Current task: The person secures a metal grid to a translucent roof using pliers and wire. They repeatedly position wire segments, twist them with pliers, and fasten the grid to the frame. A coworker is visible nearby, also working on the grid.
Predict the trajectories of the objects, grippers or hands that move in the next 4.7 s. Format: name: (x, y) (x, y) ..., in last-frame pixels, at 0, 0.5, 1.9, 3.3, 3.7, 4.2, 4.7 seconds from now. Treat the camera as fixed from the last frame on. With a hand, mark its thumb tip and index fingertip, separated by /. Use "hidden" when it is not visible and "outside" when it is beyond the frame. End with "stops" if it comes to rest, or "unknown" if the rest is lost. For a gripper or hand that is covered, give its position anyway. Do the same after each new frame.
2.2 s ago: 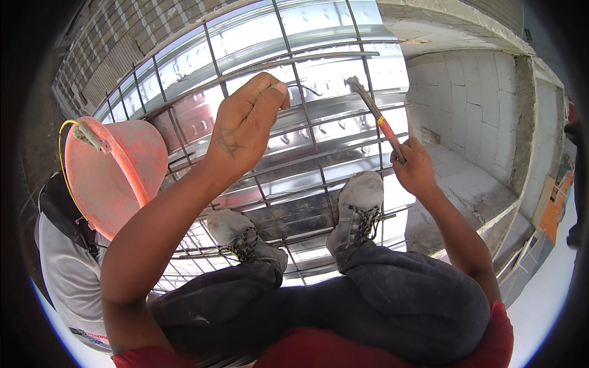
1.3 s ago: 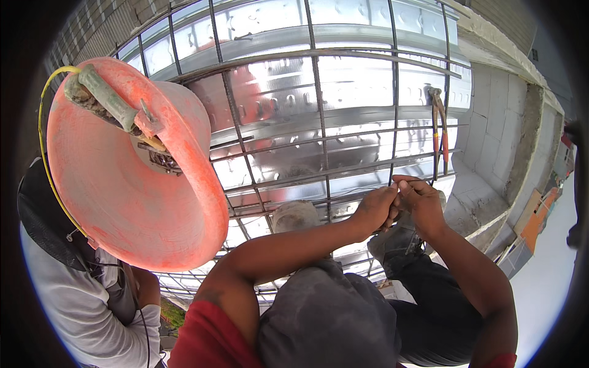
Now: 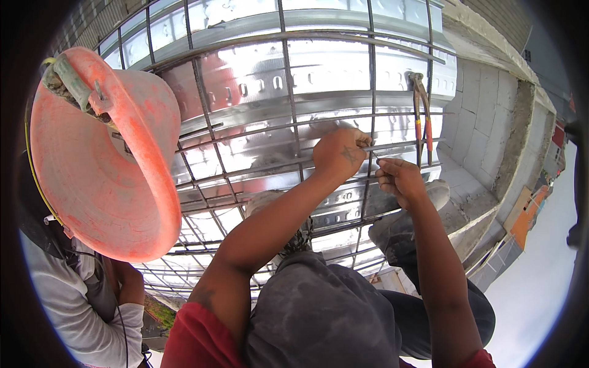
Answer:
pliers with red and yellow handles: (421, 116) (421, 116) (421, 116) (421, 116) (422, 115) (419, 191) (403, 195)
short piece of tie wire: (373, 155) (373, 153) (378, 146) (382, 159) (388, 168) (398, 177) (380, 160)
left hand: (364, 152)/(368, 143) (362, 157)/(371, 137) (380, 156)/(372, 139) (393, 146)/(388, 142) (394, 168)/(384, 164) (417, 193)/(406, 207) (411, 183)/(395, 202)
right hand: (382, 162)/(378, 161) (379, 157)/(375, 159) (383, 140)/(383, 142) (377, 178)/(370, 173) (424, 138)/(434, 125) (432, 217)/(427, 213) (417, 223)/(401, 208)

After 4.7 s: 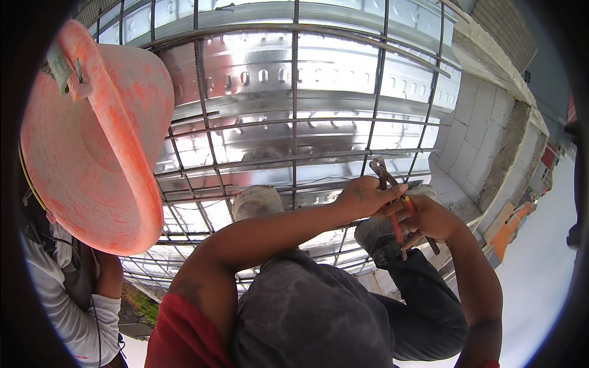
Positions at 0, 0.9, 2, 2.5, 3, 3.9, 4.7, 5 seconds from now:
pliers with red and yellow handles: (399, 202) (401, 190) (401, 187) (409, 182) (386, 195) (396, 198) (411, 189) (390, 198)
left hand: (403, 190)/(385, 206) (403, 169)/(394, 194) (400, 167)/(404, 179) (407, 163)/(405, 186) (383, 231)/(401, 224) (399, 217)/(403, 208) (412, 207)/(413, 194) (399, 224)/(408, 214)
right hand: (406, 230)/(390, 214) (417, 220)/(408, 207) (417, 207)/(412, 201) (428, 204)/(433, 194) (391, 233)/(384, 236) (407, 217)/(387, 230) (419, 218)/(424, 211) (391, 237)/(388, 242)

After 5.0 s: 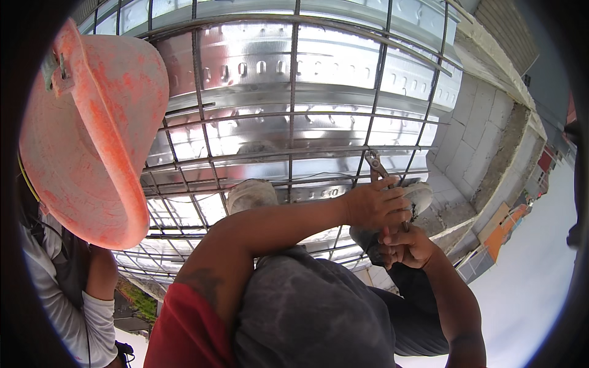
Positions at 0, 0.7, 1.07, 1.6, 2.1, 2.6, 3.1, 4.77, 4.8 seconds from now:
pliers with red and yellow handles: (388, 195) (388, 195) (396, 196) (388, 199) (399, 201) (392, 202) (384, 201) (412, 179) (414, 177)
left hand: (396, 222)/(405, 212) (400, 223)/(405, 219) (391, 230)/(392, 219) (393, 226)/(403, 212) (390, 219)/(387, 213) (398, 227)/(401, 221) (391, 229)/(397, 219) (341, 154)/(330, 144) (340, 163)/(328, 152)
right hand: (387, 235)/(384, 240) (383, 239)/(379, 242) (400, 235)/(400, 235) (386, 245)/(382, 243) (400, 234)/(398, 231) (401, 234)/(393, 236) (380, 240)/(376, 245) (437, 238)/(415, 198) (441, 236)/(418, 195)

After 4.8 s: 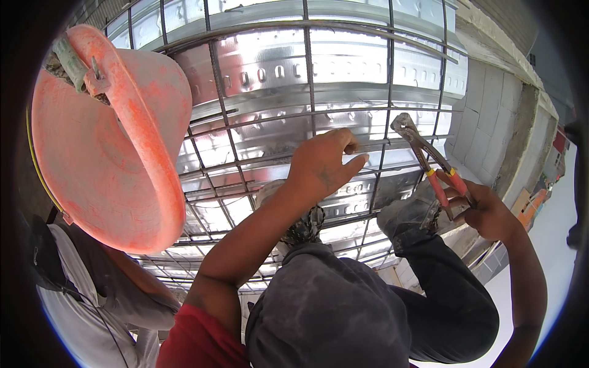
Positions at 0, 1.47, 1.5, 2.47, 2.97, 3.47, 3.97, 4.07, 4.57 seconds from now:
pliers with red and yellow handles: (433, 165) (421, 84) stops
long piece of tie wire: hidden (389, 135) (393, 132) hidden hidden hidden hidden hidden (430, 153)
left hand: (362, 158)/(350, 148) (374, 158)/(360, 160) (373, 158)/(360, 159) (254, 254)/(253, 247) (231, 250)/(228, 242) (239, 232)/(224, 229) (230, 232)/(222, 233) (226, 233)/(219, 236) (233, 220)/(223, 218)
right hand: (465, 221)/(439, 182) (419, 135)/(397, 126) (421, 126)/(395, 123) unknown

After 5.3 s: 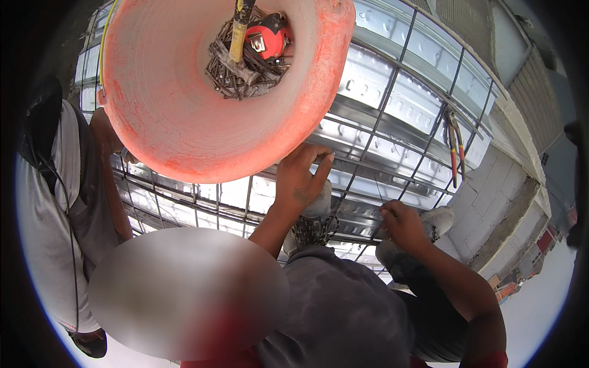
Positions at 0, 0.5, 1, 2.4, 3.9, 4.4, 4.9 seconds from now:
long piece of tie wire: (380, 195) (410, 205) (411, 205) (369, 179) (362, 100) (364, 97) (374, 103)
left hand: (330, 158)/(326, 150) (354, 153)/(346, 148) (356, 157)/(353, 150) (360, 178)/(367, 147) (362, 164)/(355, 156) (361, 162)/(354, 156) (364, 153)/(358, 147)
right hand: (384, 210)/(383, 209) (365, 181)/(361, 176) (367, 183)/(362, 178) (377, 186)/(379, 168) (364, 163)/(363, 161) (368, 159)/(367, 158) (370, 169)/(370, 165)

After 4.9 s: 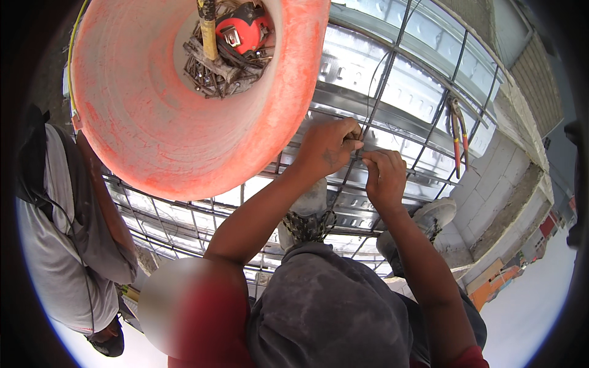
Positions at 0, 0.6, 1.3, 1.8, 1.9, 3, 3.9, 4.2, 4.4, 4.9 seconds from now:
pliers with red and yellow handles: (458, 134) (458, 134) (458, 131) (540, 161) (576, 181) (381, 207) (381, 195) (387, 191) (391, 186) (392, 170)
long piece of tie wire: (370, 90) (372, 164) (392, 131) (376, 147) (378, 154) (367, 167) (361, 160) stops
left hand: (360, 145)/(353, 138) (370, 152)/(372, 148) (369, 131)/(365, 123) (351, 148)/(347, 141) (355, 161)/(352, 154) (368, 176)/(371, 190) (367, 163)/(379, 182) (371, 166)/(384, 181) (371, 164)/(384, 178) (369, 157)/(380, 171)
right hand: (367, 161)/(367, 157) (343, 188)/(347, 163) (458, 144)/(467, 131) (533, 152)/(540, 144) unknown

